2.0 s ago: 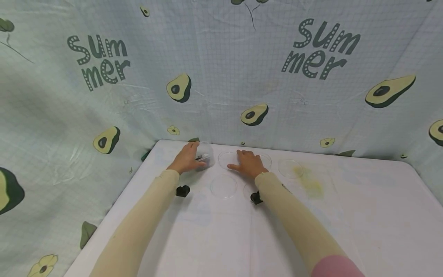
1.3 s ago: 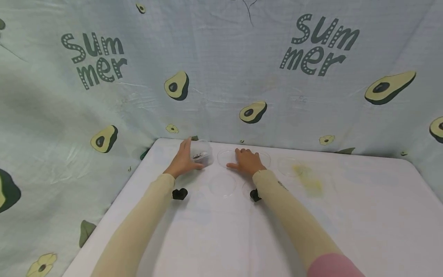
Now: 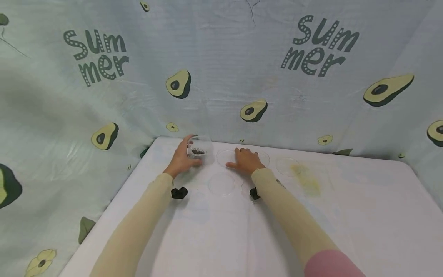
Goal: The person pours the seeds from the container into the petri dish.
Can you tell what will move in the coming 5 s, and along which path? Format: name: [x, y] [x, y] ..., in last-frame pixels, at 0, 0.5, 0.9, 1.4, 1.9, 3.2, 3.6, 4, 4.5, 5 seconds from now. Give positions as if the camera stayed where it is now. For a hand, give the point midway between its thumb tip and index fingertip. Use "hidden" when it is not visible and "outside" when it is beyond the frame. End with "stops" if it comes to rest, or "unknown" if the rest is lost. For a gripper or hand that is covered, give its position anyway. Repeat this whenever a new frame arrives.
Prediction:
clear plastic container: [199, 148] [198, 149] [200, 149] [204, 146] [208, 147] [213, 145] [215, 145] [216, 145] stops
left hand: [194, 148] [192, 150] [194, 148] [198, 146] [202, 145] [207, 143] [210, 142] [211, 142] [213, 141] [215, 141]

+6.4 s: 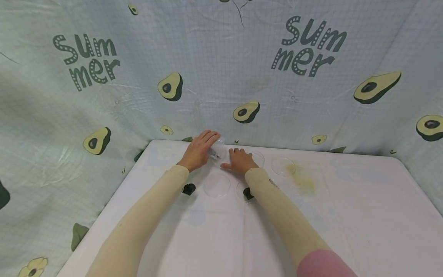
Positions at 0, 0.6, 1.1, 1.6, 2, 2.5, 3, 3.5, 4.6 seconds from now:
clear plastic container: [216, 148] [216, 148] [214, 147] [210, 145] [206, 145] [202, 146] [199, 148] [195, 150] [194, 152]
left hand: [211, 144] [211, 143] [209, 144] [204, 144] [198, 143] [194, 144] [190, 146] [188, 149] [186, 151]

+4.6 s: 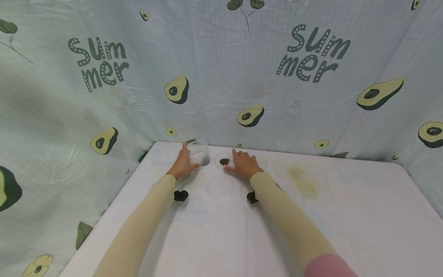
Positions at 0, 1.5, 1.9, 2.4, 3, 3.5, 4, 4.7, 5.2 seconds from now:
clear petri dish lid: [219, 188] [219, 188] [219, 188] [219, 188] [219, 188] [219, 187] [220, 186] [226, 177] [226, 176]
right hand: [226, 159] [224, 171] [222, 175] [218, 182] [217, 186] [215, 188] [215, 185] [221, 176] [220, 176]

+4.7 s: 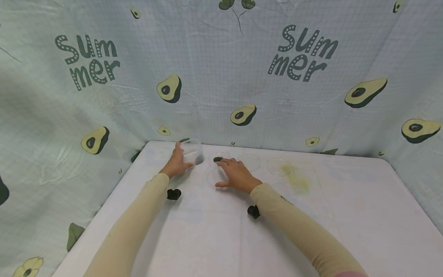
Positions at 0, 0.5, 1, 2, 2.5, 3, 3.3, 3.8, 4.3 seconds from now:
clear petri dish lid: [219, 176] [220, 175] [219, 174] [218, 170] [218, 168] [219, 167] stops

